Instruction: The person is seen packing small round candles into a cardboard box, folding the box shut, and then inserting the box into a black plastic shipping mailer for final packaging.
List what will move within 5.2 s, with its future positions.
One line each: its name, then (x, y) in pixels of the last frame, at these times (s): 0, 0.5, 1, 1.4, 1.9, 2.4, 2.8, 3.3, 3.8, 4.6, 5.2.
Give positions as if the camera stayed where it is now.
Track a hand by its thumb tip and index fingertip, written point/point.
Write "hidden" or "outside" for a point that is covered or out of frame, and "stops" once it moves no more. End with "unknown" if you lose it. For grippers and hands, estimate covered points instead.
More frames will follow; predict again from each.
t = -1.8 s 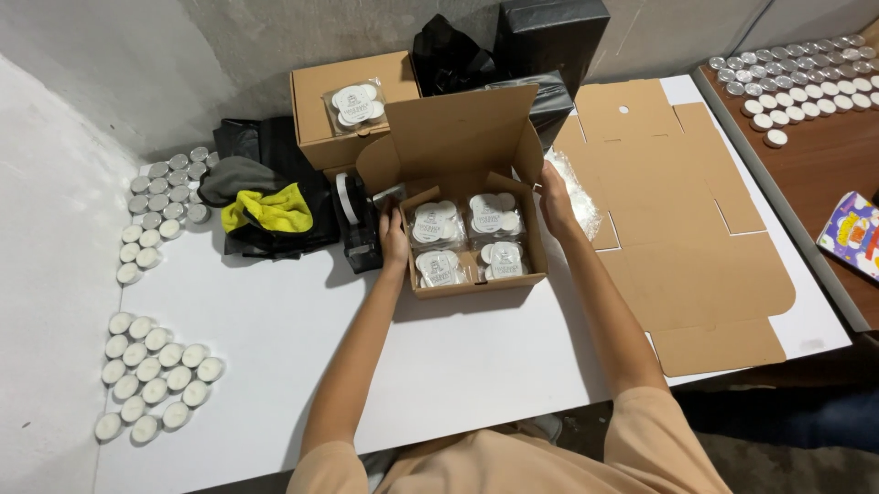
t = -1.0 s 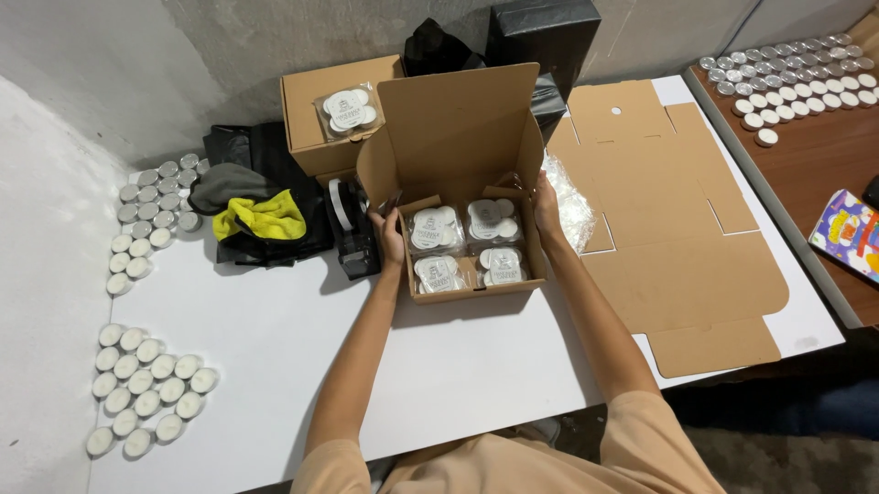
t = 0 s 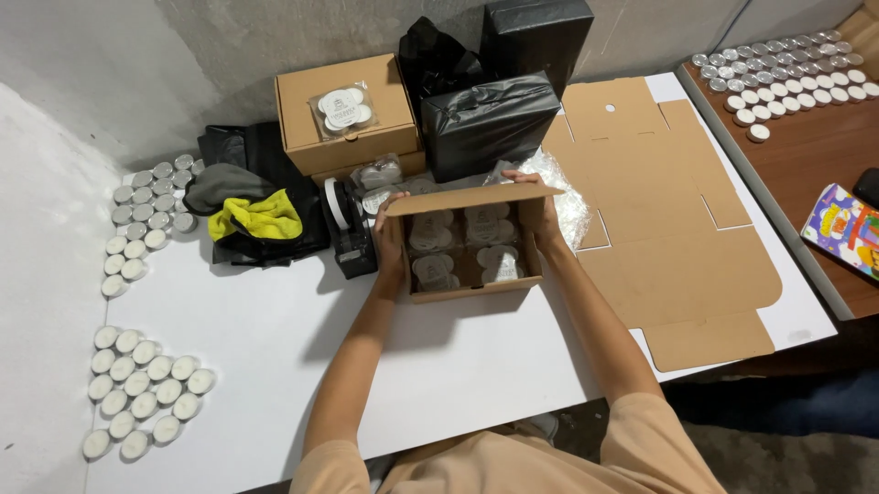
brown cardboard box: (468, 242) (472, 258) (466, 248) (468, 245) (464, 243) (460, 241) (460, 241) (454, 263) (458, 269) (449, 292) (451, 273)
left hand: (387, 208)/(401, 195) (415, 334)/(402, 240) (423, 302)/(391, 243) (416, 287)/(394, 254) (399, 278)/(398, 261) (414, 285)/(410, 286) (409, 287)/(394, 257) (425, 301)/(384, 249) (409, 322)/(375, 241) (417, 354)/(410, 323) (416, 339)/(409, 302)
right hand: (538, 187)/(513, 184) (561, 331)/(525, 229) (522, 286)/(543, 232) (524, 283)/(542, 240) (533, 264)/(536, 261) (525, 258)/(531, 259) (501, 280)/(516, 239) (503, 292)/(520, 236) (498, 300)/(522, 219) (497, 340)/(488, 296) (497, 294)/(493, 276)

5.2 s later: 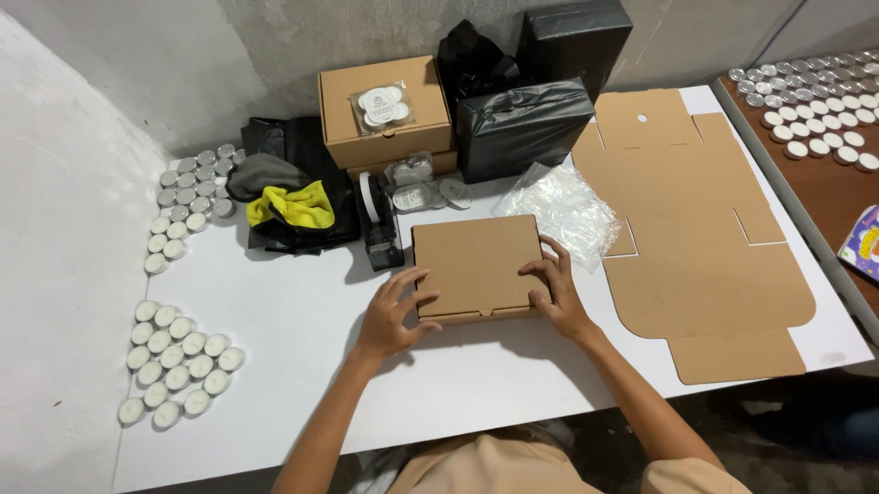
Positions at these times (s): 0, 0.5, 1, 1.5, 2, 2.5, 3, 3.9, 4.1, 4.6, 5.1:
yellow and grey cloth: (280, 193) (269, 193) (269, 224) (267, 292) stops
black plastic mailer bag: (305, 154) (305, 154) (305, 154) (305, 154) (305, 154) (293, 176) (289, 177) (294, 176) (289, 175) (269, 150) (254, 173)
left hand: (445, 329)/(439, 293) (284, 215)/(277, 199) (281, 220)/(265, 220) (290, 233)/(287, 224) (336, 219)/(323, 209) (304, 202)/(287, 204) (298, 189)/(286, 186) (293, 178)/(280, 179) (288, 184)/(287, 173) (260, 148)/(235, 144) (229, 127)/(206, 131)

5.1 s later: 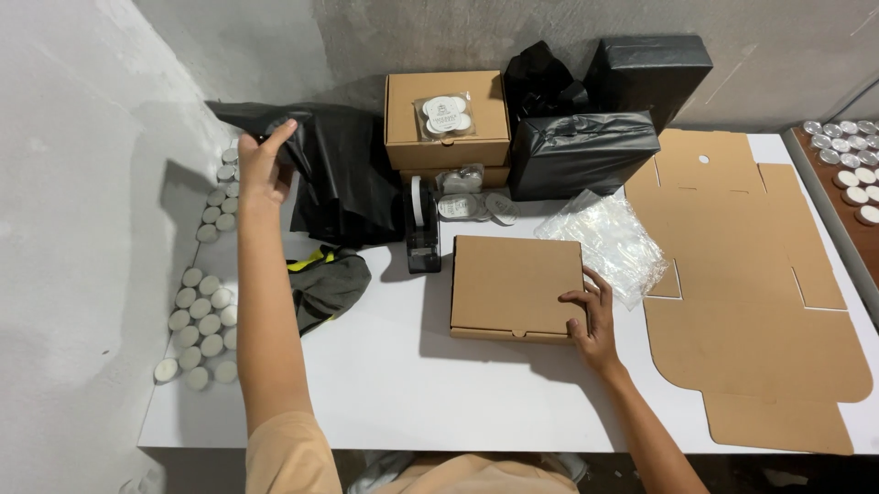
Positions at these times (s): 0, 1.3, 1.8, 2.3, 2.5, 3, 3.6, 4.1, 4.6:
brown cardboard box: (519, 287) (519, 287) (519, 287) (519, 287) (519, 287) (515, 292) (525, 299) (603, 295) (558, 318)
black plastic mailer bag: (330, 167) (305, 189) (310, 183) (310, 192) (325, 298) (379, 366) (378, 354) (390, 358) (392, 364)
left hand: (302, 117)/(278, 117) (384, 219)/(373, 191) (331, 196)/(323, 192) (246, 217)/(247, 198) (343, 319)/(339, 303) (491, 361)/(485, 303) (492, 362)/(444, 289) (472, 344)/(483, 311) (465, 314)/(460, 311)
right hand: (567, 318)/(563, 299) (567, 313)/(571, 281) (570, 312)/(576, 279) (576, 314)/(578, 282) (569, 319)/(587, 273) (552, 312)/(570, 296) (560, 305)/(593, 285) (662, 319)/(672, 296) (613, 337)/(625, 300)

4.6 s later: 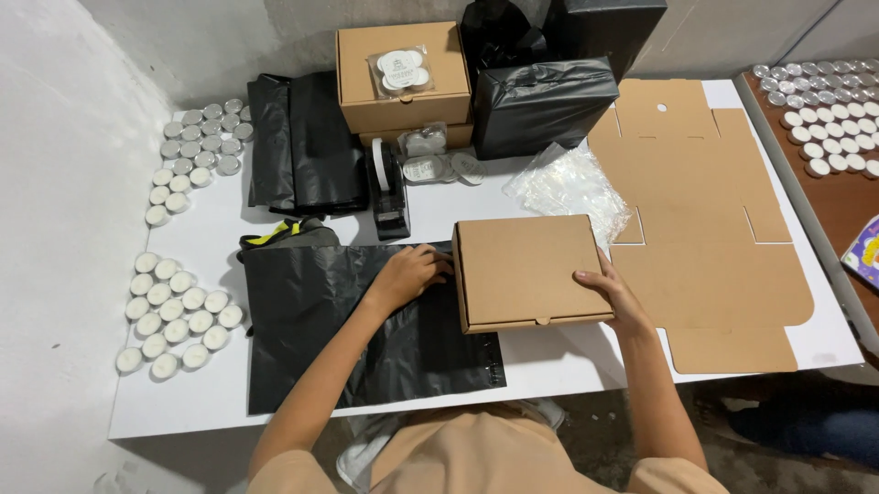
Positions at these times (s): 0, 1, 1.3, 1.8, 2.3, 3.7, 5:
brown cardboard box: (532, 272) (529, 283) (532, 278) (523, 259) (525, 255) (529, 267) (538, 201)
black plastic mailer bag: (371, 329) (375, 321) (382, 320) (366, 295) (365, 296) (394, 345) (445, 317)
left hand: (440, 276)/(435, 274) (444, 259)/(437, 256) (458, 265)/(453, 264) (453, 332)/(463, 290) (459, 303)/(451, 299) (462, 252)/(446, 250) (488, 235)/(479, 216)
right hand: (585, 283)/(595, 248) (572, 272)/(579, 234) (563, 267)/(562, 221) (560, 257)/(568, 221) (561, 250)/(572, 219) (569, 263)/(564, 225) (658, 153)/(613, 140)

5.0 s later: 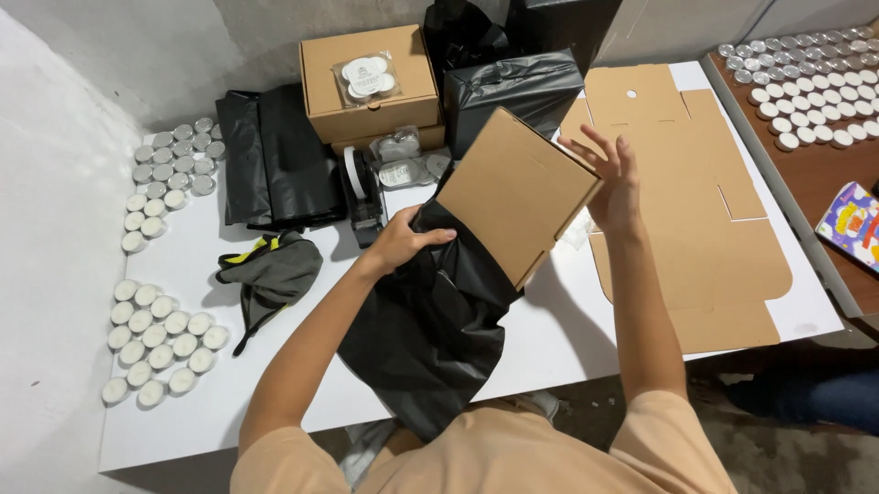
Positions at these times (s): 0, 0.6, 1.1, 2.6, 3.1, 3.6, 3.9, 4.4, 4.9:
brown cardboard box: (514, 195) (469, 178) (452, 168) (474, 183) (478, 202) (485, 205) (482, 189) hidden hidden
black plastic mailer bag: (429, 318) (453, 315) (456, 300) (467, 256) (471, 256) (478, 256) (481, 235) (476, 229) (481, 209)
left hand: (464, 233)/(456, 215) (444, 233)/(430, 205) (432, 242)/(411, 188) (441, 226)/(393, 154) (448, 232)/(400, 162) (451, 255)/(421, 191) (453, 247)/(414, 176) (440, 278)/(410, 204) (443, 232)/(430, 205)
right hand: (626, 138)/(583, 128) (489, 266)/(524, 194) (493, 243)/(517, 183) (502, 224)/(527, 169) (506, 228)/(539, 166) (509, 249)/(526, 200) (516, 235)/(534, 196) (543, 225)/(553, 178) (527, 227)/(533, 190)

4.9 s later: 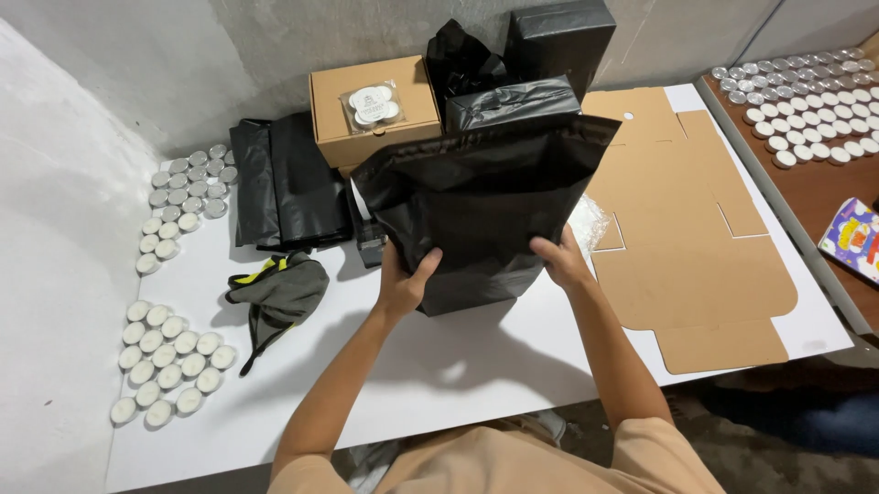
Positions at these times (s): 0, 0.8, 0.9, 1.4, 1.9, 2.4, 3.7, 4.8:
black plastic mailer bag: (478, 228) (475, 265) (475, 264) (476, 266) (470, 254) (470, 268) (469, 288) (465, 281)
left hand: (440, 250)/(428, 224) (385, 234)/(406, 265) (387, 243)/(406, 268) (409, 302)/(404, 260) (403, 289)/(380, 260) (402, 252)/(407, 247) (370, 228)/(365, 238) (375, 251)/(369, 254)
right hand: (524, 244)/(529, 209) (534, 226)/(531, 232) (533, 238)/(526, 237) (553, 287)/(549, 233) (538, 262)/(540, 242) (529, 242)/(526, 223) (490, 274)/(525, 233) (491, 270)/(474, 250)

